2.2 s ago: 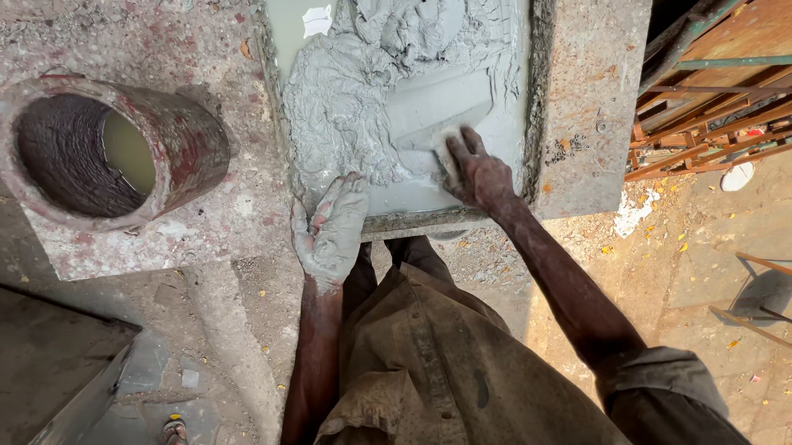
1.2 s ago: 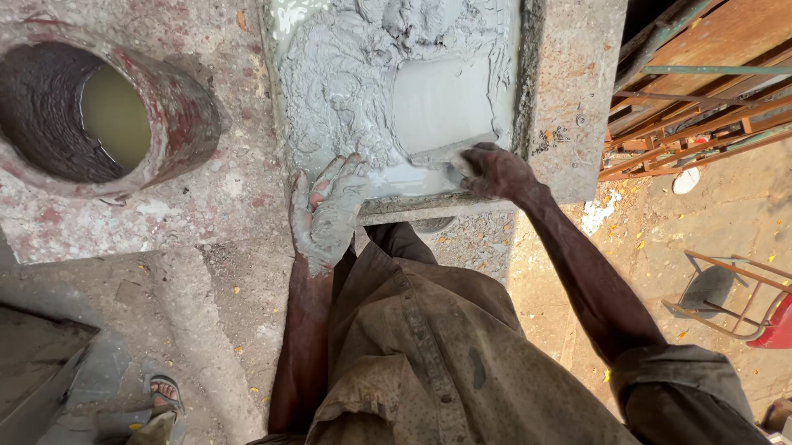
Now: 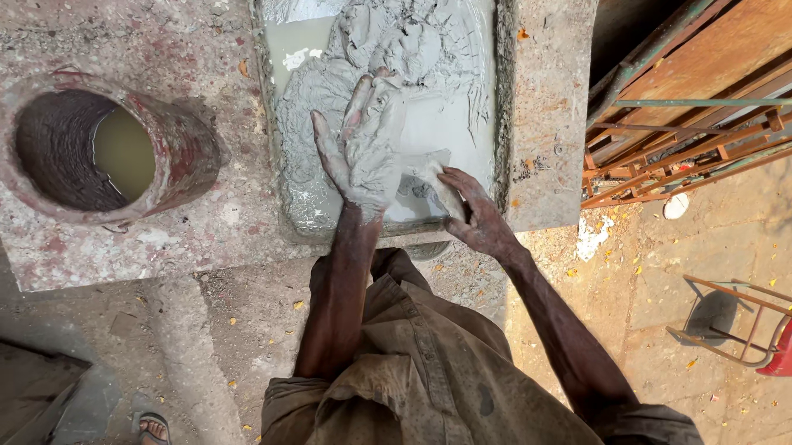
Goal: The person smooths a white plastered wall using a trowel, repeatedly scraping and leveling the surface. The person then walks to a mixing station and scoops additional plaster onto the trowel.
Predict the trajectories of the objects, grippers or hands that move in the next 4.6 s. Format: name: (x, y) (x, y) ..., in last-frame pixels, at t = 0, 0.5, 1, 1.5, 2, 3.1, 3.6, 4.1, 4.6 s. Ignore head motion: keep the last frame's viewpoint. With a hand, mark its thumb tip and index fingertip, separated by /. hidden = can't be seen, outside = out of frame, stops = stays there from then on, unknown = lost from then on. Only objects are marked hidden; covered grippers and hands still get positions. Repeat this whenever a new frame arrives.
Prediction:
wide plaster-coated scraper trowel: (431, 173) (429, 161) (490, 164) (398, 148) (450, 135) (440, 196) (379, 171) (435, 151) (453, 140)
left hand: (317, 115)/(370, 83) (294, 192)/(333, 170) (343, 137)/(390, 139) (338, 108)/(383, 76) (317, 77)/(387, 71) (331, 43)/(416, 58) (327, 129)/(368, 101) (273, 132)/(320, 92) (301, 157)/(337, 134)
right hand: (444, 226)/(441, 176) (427, 191)/(440, 152) (526, 196)/(488, 165) (423, 211)/(421, 156) (471, 167)/(451, 134) (485, 188)/(429, 190) (391, 226)/(394, 168) (438, 187)/(444, 139) (460, 179)/(463, 146)

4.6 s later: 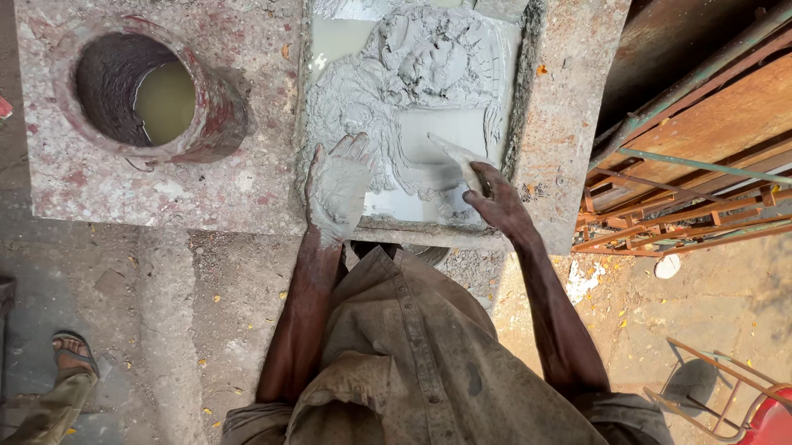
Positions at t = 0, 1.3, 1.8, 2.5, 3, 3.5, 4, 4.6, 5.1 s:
wide plaster-coated scraper trowel: (462, 161) (396, 116) (335, 263) (233, 436) outside outside outside outside outside
left hand: (318, 149)/(354, 135) (257, 117)/(318, 83) (230, 232)/(275, 186) outside outside outside outside outside outside
right hand: (463, 198)/(470, 168) (432, 152)/(409, 119) (355, 225)/(323, 271) (273, 389)/(231, 443) outside (365, 442)/outside outside outside outside

